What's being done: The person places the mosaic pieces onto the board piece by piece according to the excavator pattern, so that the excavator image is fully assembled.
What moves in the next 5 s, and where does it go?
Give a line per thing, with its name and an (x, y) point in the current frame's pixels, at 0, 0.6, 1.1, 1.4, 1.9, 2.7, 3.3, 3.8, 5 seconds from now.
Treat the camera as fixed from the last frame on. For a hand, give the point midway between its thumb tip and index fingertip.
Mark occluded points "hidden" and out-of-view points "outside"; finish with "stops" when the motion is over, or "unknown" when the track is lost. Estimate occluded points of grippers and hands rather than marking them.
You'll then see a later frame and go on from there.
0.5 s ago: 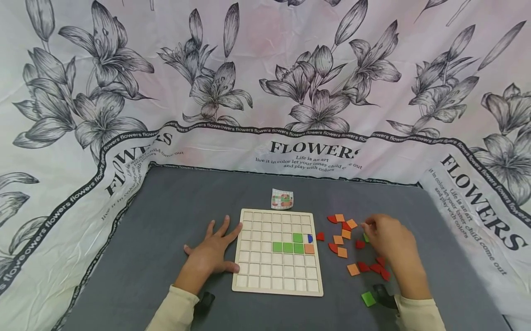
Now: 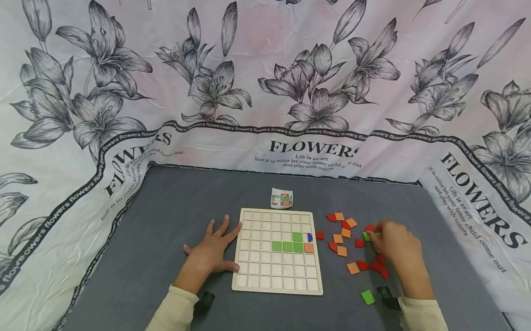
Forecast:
green square tile: (367, 236) (366, 235) (356, 228) (334, 221) (296, 224) (279, 234) stops
right hand: (374, 233) (368, 237) (355, 230) (333, 223) (297, 227) (279, 236) (278, 236) (278, 236) (301, 233)

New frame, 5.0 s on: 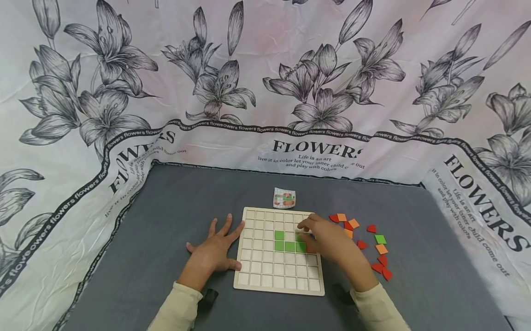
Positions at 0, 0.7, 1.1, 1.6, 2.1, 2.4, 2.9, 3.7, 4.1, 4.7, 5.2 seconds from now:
red quarter-circle tile: (361, 245) (361, 245) (361, 245) (361, 243) (358, 240) (357, 241) (340, 234) (292, 233) stops
right hand: (303, 233) (341, 231) (363, 238) (362, 246) (358, 242) (358, 243) (342, 237) (296, 235) (293, 236) (293, 238) (301, 233)

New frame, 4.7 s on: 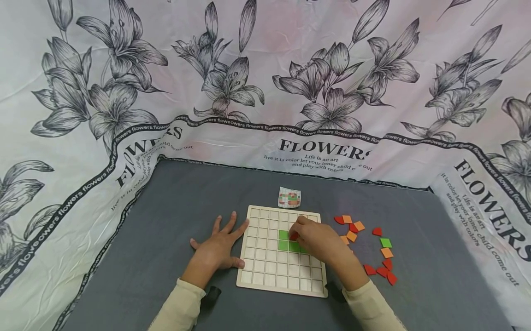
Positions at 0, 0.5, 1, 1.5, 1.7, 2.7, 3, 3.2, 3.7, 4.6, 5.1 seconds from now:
red quarter-circle tile: (327, 237) (327, 237) (327, 237) (327, 237) (326, 237) (302, 242) (290, 250) (287, 253) (284, 256) stops
right hand: (297, 238) (306, 234) (336, 223) (332, 237) (330, 238) (307, 243) (294, 252) (291, 255) (287, 258) (293, 253) (316, 247)

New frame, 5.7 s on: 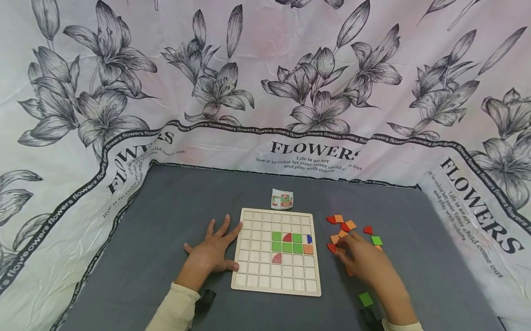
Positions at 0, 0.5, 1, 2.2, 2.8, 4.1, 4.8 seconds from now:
orange square tile: hidden (341, 252) (337, 251) (289, 257) stops
right hand: (339, 250) (343, 254) (339, 254) (292, 257) (291, 258) (325, 240) (338, 240)

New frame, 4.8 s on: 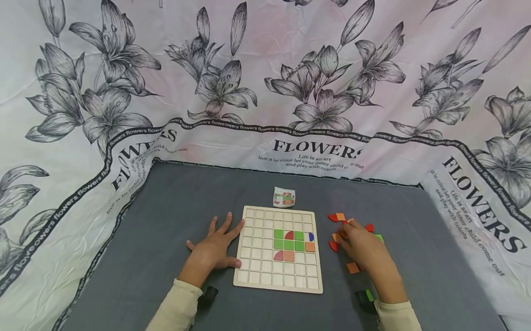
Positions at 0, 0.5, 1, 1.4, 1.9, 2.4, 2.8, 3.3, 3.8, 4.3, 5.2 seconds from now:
orange square tile: (336, 237) (336, 237) (336, 236) (333, 238) (312, 248) (302, 256) stops
right hand: (340, 238) (340, 238) (342, 238) (337, 238) (316, 252) (306, 259) (304, 257) (302, 258) (303, 259) (328, 241) (334, 248)

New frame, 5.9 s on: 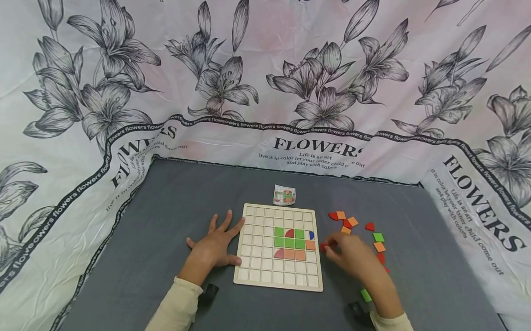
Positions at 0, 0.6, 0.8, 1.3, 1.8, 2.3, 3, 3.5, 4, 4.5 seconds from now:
red quarter-circle tile: (325, 246) (312, 255) stops
right hand: (328, 248) (316, 256) (317, 256) (316, 255) (315, 257) (315, 257) (314, 256) (318, 251) (332, 233) (341, 221)

